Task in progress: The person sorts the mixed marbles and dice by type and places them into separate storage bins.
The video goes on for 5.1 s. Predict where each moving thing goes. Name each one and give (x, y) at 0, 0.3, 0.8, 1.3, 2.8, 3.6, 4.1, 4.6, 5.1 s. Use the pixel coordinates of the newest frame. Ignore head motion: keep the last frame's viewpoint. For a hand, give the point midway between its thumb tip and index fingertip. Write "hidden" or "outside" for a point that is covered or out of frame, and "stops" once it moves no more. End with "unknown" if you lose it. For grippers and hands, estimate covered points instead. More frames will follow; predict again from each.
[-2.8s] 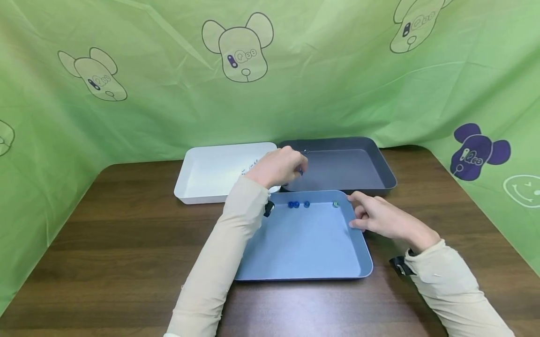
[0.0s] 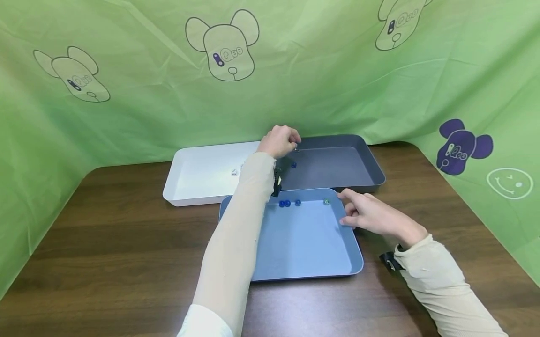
left hand: (311, 144) (311, 144) (312, 145) (319, 140) (303, 185) (300, 197) (299, 204) stops

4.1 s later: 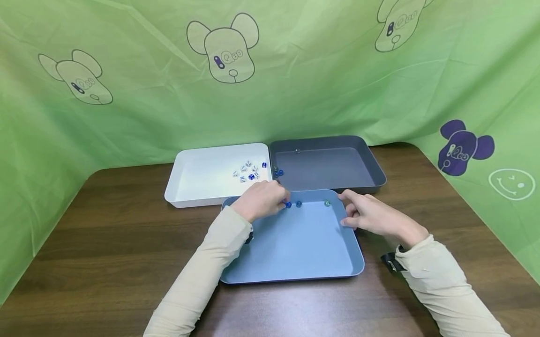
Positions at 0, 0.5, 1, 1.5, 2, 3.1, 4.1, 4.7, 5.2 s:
dark blue glass marble: (283, 205) (283, 206) (283, 206) (282, 211) (284, 213) (289, 194) (292, 172) (294, 162) (297, 160)
left hand: (299, 205) (300, 206) (299, 207) (295, 211) (297, 212) (302, 194) (305, 172) (308, 164) (312, 162)

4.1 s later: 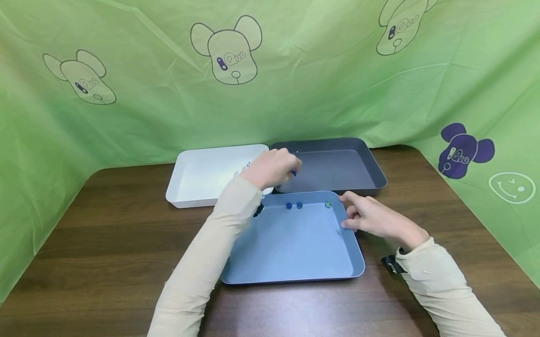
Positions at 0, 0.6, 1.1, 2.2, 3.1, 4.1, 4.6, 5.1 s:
dark blue glass marble: (294, 173) (297, 162) (299, 160) hidden (309, 151) stops
left hand: (307, 174) (309, 165) (313, 163) (316, 152) (309, 149) (317, 150) (314, 165) (311, 179)

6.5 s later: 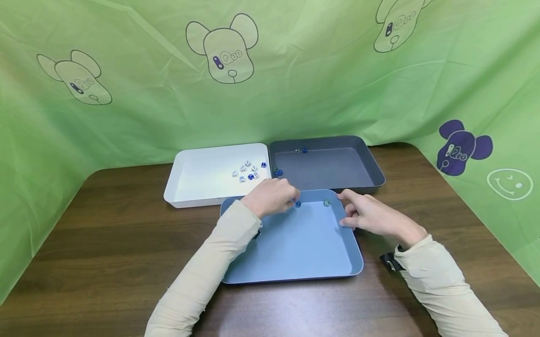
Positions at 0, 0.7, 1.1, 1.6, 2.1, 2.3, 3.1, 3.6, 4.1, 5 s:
dark blue glass marble: hidden hidden (292, 206) hidden hidden hidden (294, 190) (298, 176) (300, 163) hidden
left hand: (307, 202) (308, 206) (306, 204) (304, 206) (301, 207) (302, 208) (301, 189) (305, 177) (314, 166) (321, 155)

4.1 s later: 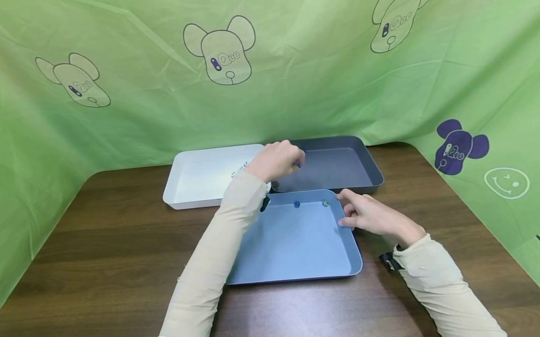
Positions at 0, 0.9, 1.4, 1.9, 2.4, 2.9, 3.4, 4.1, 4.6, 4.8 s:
dark blue glass marble: (298, 164) hidden hidden hidden (294, 151) stops
left hand: (312, 166) (319, 156) (317, 146) (311, 144) (306, 142) (308, 142) (316, 145) (318, 164) (311, 181) (313, 190)

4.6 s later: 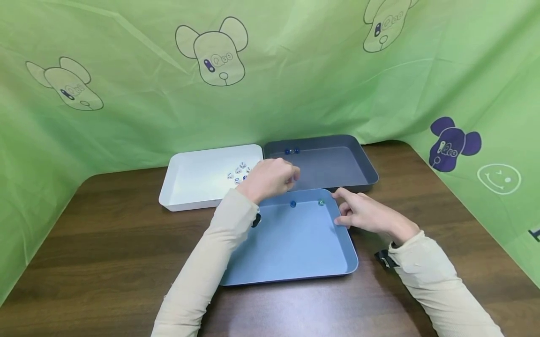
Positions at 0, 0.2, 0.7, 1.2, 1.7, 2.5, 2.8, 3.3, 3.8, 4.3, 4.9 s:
teal blue glass marble: (293, 203) (293, 203) hidden hidden hidden (298, 202) (304, 186) (308, 159) hidden hidden hidden
left hand: (306, 181) (309, 189) (312, 204) (310, 202) (307, 204) (310, 201) (318, 185) (323, 159) (318, 145) (314, 145) (313, 144)

